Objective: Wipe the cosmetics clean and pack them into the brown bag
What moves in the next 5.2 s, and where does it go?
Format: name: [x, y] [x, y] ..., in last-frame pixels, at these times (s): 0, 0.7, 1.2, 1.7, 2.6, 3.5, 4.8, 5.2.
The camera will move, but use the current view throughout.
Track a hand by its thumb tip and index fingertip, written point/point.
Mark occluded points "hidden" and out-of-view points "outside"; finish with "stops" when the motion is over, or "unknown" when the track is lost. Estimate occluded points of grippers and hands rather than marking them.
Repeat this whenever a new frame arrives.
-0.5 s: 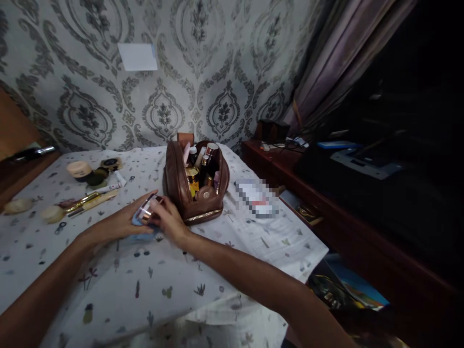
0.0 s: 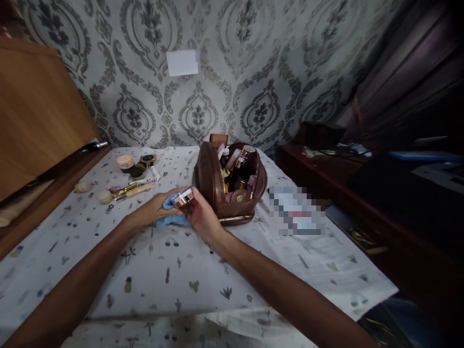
pink cosmetic jar with rose-gold lid: [183, 199] [192, 189] [255, 159] hidden hidden hidden [224, 177] hidden
blue cleaning cloth: [171, 213] [173, 205] [203, 196] [204, 199] [204, 198] [202, 201] [204, 202] [185, 209]
left hand: [185, 212]/[189, 192] [182, 176]/[181, 187] [211, 192]/[217, 179] [210, 193]/[216, 180] [209, 193]/[220, 177] [209, 194]/[217, 178] [211, 194]/[219, 175] [190, 200]/[192, 182]
right hand: [192, 186]/[184, 193] [197, 199]/[200, 172] [261, 161]/[265, 146] [217, 172]/[216, 168] [225, 153]/[220, 158] [214, 178]/[211, 174] [236, 157]/[231, 167] [222, 179]/[215, 177]

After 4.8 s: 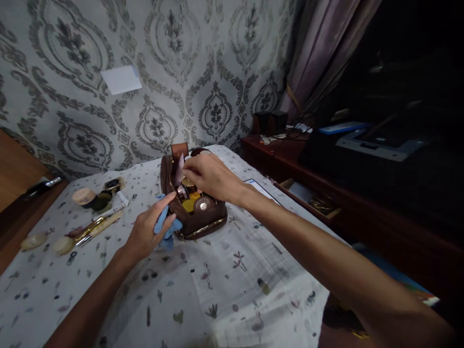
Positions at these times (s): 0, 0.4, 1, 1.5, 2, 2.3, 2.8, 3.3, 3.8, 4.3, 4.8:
blue cleaning cloth: [166, 225] [154, 235] [121, 232] [130, 229] [135, 223] [132, 220] [135, 221] [136, 216] [119, 224] [143, 227] hidden
beige cosmetic tube with metallic cap: [107, 222] [107, 222] [123, 224] [137, 225] [152, 212] [146, 232] [156, 214] [154, 223] [142, 223] [130, 217] [135, 235]
left hand: [172, 214]/[176, 192] [156, 224]/[156, 203] [111, 229]/[112, 220] [122, 213]/[124, 220] [145, 232]/[146, 225] [134, 222]/[137, 225] [134, 223]/[137, 212] [139, 223]/[149, 212] [117, 214]/[122, 216] [143, 235]/[148, 231] [113, 215]/[113, 232]
right hand: [185, 171]/[185, 181] [177, 197]/[172, 196] [143, 254]/[135, 255] [125, 256]/[132, 250] [133, 233]/[143, 234] [140, 228]/[144, 225] [134, 240]/[143, 228] [134, 240]/[140, 234] [132, 245]/[135, 232] [133, 242]/[142, 237] [130, 245]/[134, 243]

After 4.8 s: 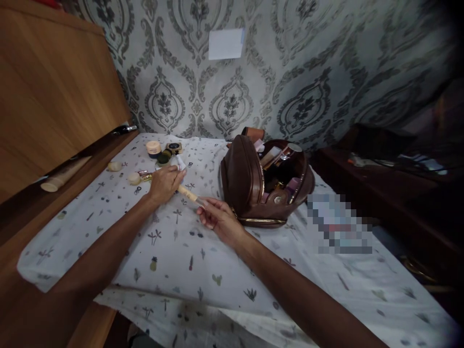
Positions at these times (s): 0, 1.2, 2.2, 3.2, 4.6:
blue cleaning cloth: hidden [192, 200] [192, 195] [191, 192] [203, 194]
beige cosmetic tube with metallic cap: [188, 195] [205, 190] [207, 198] [207, 206] [204, 218]
left hand: [185, 170]/[178, 185] [199, 176]/[190, 196] [202, 179]/[200, 185] [199, 176]/[198, 182] [205, 176]/[205, 188]
right hand: [201, 201]/[198, 201] [203, 200]/[203, 194] [199, 204]/[204, 207] [204, 198]/[200, 204] [200, 205]/[201, 211]

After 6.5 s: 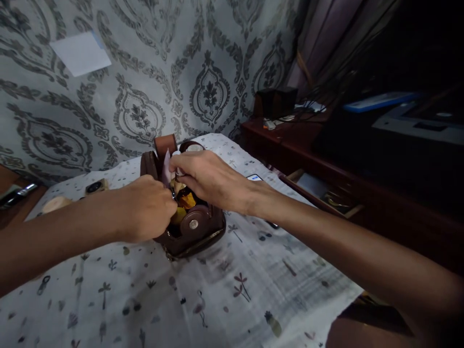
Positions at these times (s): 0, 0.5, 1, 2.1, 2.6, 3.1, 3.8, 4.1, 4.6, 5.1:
blue cleaning cloth: hidden hidden hidden [104, 259] [111, 246] [100, 248] [81, 251] [114, 256] [87, 264] [83, 280]
small white tube with black cap: [105, 206] [105, 206] [105, 206] [105, 206] [105, 206] [121, 219] [144, 236] [150, 237] [144, 239] [147, 242]
left hand: [164, 216]/[156, 226] [165, 211]/[163, 214] [163, 211]/[154, 220] [107, 241]/[116, 235] [109, 244]/[116, 240] [102, 217]/[110, 210] [66, 233]/[85, 230] [109, 256]/[122, 238] [92, 259]/[103, 240] [86, 273]/[105, 256]
right hand: [183, 175]/[174, 180] [179, 175]/[169, 181] [177, 182]/[166, 186] [140, 277]/[167, 282] unknown

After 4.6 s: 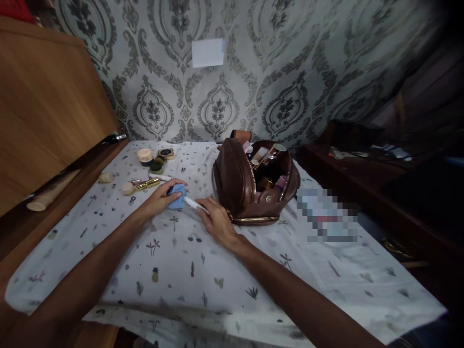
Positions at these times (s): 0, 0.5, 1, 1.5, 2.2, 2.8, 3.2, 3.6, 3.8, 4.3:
blue cleaning cloth: [177, 196] [182, 203] [183, 202] [183, 198] [184, 206] [188, 218] [186, 215] [184, 225] [180, 225] [176, 196]
small white tube with black cap: [194, 204] [199, 206] [201, 205] [203, 210] [189, 218] [183, 229] [183, 226] [195, 212] [195, 212] [191, 197]
left hand: [184, 194]/[187, 186] [190, 199]/[194, 196] [191, 197]/[192, 196] [188, 191]/[190, 184] [194, 194]/[195, 201] [203, 204]/[198, 218] [200, 199]/[196, 211] [196, 231]/[198, 227] [193, 229]/[196, 227] [182, 176]/[186, 186]
right hand: [199, 209]/[192, 203] [195, 209]/[193, 214] [199, 209]/[197, 208] [201, 200]/[199, 209] [195, 208]/[197, 214] [195, 211]/[196, 201] [195, 211]/[201, 205] [196, 210]/[207, 206] [202, 205]/[211, 198] [214, 201]/[215, 200]

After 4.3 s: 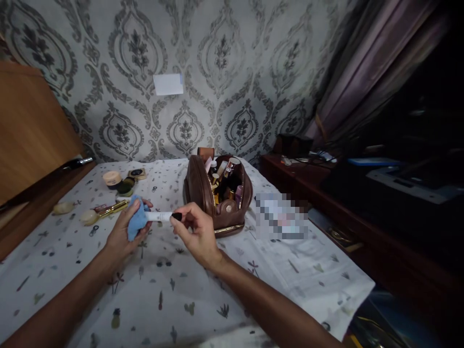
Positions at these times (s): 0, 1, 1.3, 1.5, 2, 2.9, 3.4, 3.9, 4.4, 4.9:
blue cleaning cloth: [136, 218] [204, 219] [206, 219] [206, 218] [205, 218] [205, 219] [205, 217] [203, 218] [203, 218] [181, 212]
small white tube with black cap: [161, 217] [254, 198] [236, 169] [219, 163] [209, 172] hidden hidden hidden hidden hidden
left hand: [142, 197]/[149, 206] [209, 216]/[215, 202] [207, 217]/[218, 200] [206, 216]/[216, 200] [206, 217]/[213, 200] [206, 217]/[214, 199] [208, 217]/[212, 200] [206, 219]/[213, 195] [204, 219]/[212, 197] [182, 211]/[186, 192]
right hand: [171, 218]/[175, 218] [278, 196]/[278, 196] [246, 162]/[246, 163] [225, 156]/[223, 155] [212, 164]/[204, 162] [208, 164]/[206, 166] [209, 163]/[205, 164] [204, 161]/[204, 164] stops

